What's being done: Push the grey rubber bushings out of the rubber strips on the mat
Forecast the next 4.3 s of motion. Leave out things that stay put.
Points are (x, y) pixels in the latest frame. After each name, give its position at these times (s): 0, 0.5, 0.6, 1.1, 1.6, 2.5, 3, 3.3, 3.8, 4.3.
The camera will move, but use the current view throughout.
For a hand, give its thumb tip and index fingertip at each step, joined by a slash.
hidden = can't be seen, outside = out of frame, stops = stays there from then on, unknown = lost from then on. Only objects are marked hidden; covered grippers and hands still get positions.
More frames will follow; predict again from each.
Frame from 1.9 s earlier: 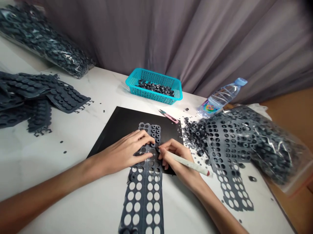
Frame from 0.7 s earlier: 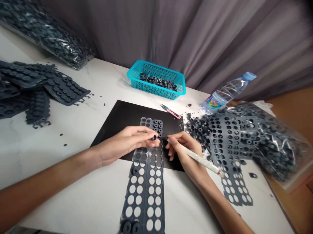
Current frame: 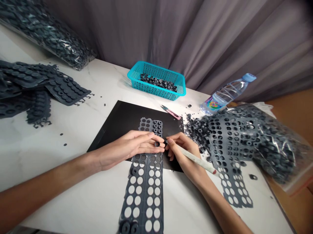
perforated grey rubber strip: (146, 179) (146, 179) (146, 179) (150, 173) (146, 176) stops
small grey rubber bushing: (157, 144) (151, 89) hidden hidden hidden hidden hidden hidden hidden hidden
small grey rubber bushing: hidden hidden hidden hidden (158, 140) (158, 138) (158, 138) (161, 143) (164, 121) hidden
left hand: (156, 132)/(165, 141) (155, 76)/(159, 88) (161, 65)/(162, 75) (160, 157)/(165, 137) (158, 159)/(163, 139) (158, 115)/(159, 117) (158, 132)/(161, 136) (160, 134)/(164, 141) (167, 107)/(170, 111) (162, 82)/(162, 84)

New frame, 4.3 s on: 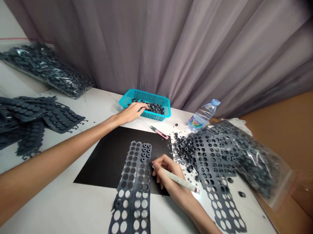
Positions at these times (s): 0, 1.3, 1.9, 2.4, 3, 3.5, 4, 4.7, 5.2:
perforated grey rubber strip: (134, 193) (133, 207) (133, 206) (134, 204) (133, 207) (132, 205) stops
small grey rubber bushing: hidden hidden hidden hidden hidden (143, 157) (145, 166) (146, 167) (143, 164)
left hand: (148, 108)/(149, 110) (145, 172)/(146, 163) (141, 164)/(146, 168) (141, 163)/(146, 162) (143, 166)/(147, 167) (141, 153)/(144, 155) (146, 162)/(151, 164) (146, 165)/(152, 165) (144, 158)/(149, 162)
right hand: (154, 162)/(155, 169) (149, 166)/(150, 170) (150, 169)/(150, 174) (152, 162)/(153, 167) (150, 166)/(151, 171) (155, 158)/(155, 163) (155, 158)/(155, 164) stops

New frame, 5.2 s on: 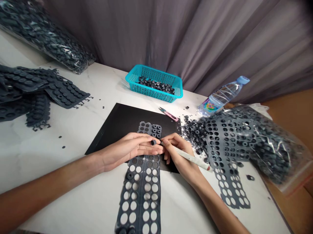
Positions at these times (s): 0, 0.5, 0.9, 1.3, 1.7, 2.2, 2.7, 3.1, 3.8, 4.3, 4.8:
small grey rubber bushing: hidden hidden hidden hidden hidden hidden hidden hidden hidden (156, 141) (157, 130)
left hand: (154, 136)/(159, 141) (155, 137)/(162, 145) (156, 138)/(162, 146) (157, 138)/(161, 146) (161, 75)/(161, 75) (159, 142)/(164, 133) (155, 150)/(160, 140) (155, 150)/(160, 140) (155, 150)/(160, 140) (156, 144)/(159, 140) (158, 127)/(158, 127)
right hand: (164, 139)/(164, 145) (164, 139)/(164, 145) (164, 139)/(164, 144) (164, 139)/(164, 145) (165, 137)/(163, 144) (170, 136)/(169, 141) (165, 142)/(164, 147) (163, 142)/(163, 146) (163, 141)/(163, 146) (163, 142)/(164, 147) (165, 140)/(167, 146)

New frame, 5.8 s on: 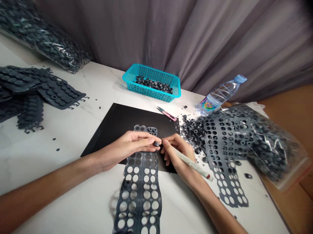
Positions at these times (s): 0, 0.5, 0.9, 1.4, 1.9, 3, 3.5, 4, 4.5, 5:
left hand: (156, 139)/(161, 142) (155, 135)/(163, 142) (158, 140)/(161, 144) (153, 132)/(162, 143) (153, 132)/(160, 143) (155, 135)/(160, 143) (157, 142)/(157, 144) (154, 137)/(157, 141) stops
right hand: (165, 140)/(164, 146) (164, 141)/(163, 146) (164, 141)/(163, 147) (164, 141)/(163, 146) (161, 144)/(160, 144) (164, 141)/(162, 147) (163, 142)/(162, 148) (160, 145)/(159, 149) (160, 145)/(159, 151) (160, 146)/(159, 153)

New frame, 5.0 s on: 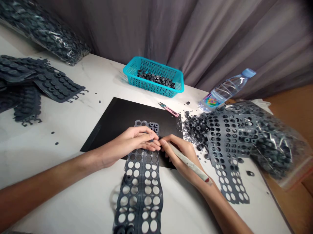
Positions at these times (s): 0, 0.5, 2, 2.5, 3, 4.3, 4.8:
small grey rubber bushing: (152, 140) (152, 140) (155, 142) (157, 145) (157, 142) stops
left hand: (157, 133)/(158, 139) (158, 132)/(159, 139) (156, 132)/(160, 140) (160, 143)/(159, 141) (152, 122)/(159, 139) (157, 131)/(158, 138) (158, 135)/(160, 143)

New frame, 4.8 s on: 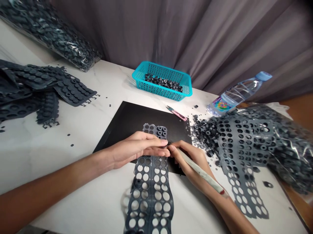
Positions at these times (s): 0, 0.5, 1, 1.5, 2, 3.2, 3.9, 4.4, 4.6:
white pen-shaped craft knife: (196, 167) (197, 167) (195, 168) (195, 167) (195, 162) (191, 161) (198, 154) (193, 155) (193, 154)
small grey rubber bushing: (165, 145) (163, 141) (160, 141) (159, 146) hidden hidden hidden hidden hidden
left hand: (168, 140)/(169, 148) (166, 133)/(168, 146) (164, 132)/(169, 145) (163, 131)/(170, 145) (166, 142)/(170, 146) (183, 84)/(188, 72) (168, 133)/(169, 128) (157, 146)/(162, 137) (158, 146)/(163, 137)
right hand: (171, 147)/(170, 153) (172, 147)/(170, 154) (172, 148)/(170, 154) (172, 148)/(171, 156) (175, 144)/(172, 150) (176, 143)/(172, 148) (181, 137)/(177, 138) (172, 140)/(171, 140) (170, 141)/(170, 142)

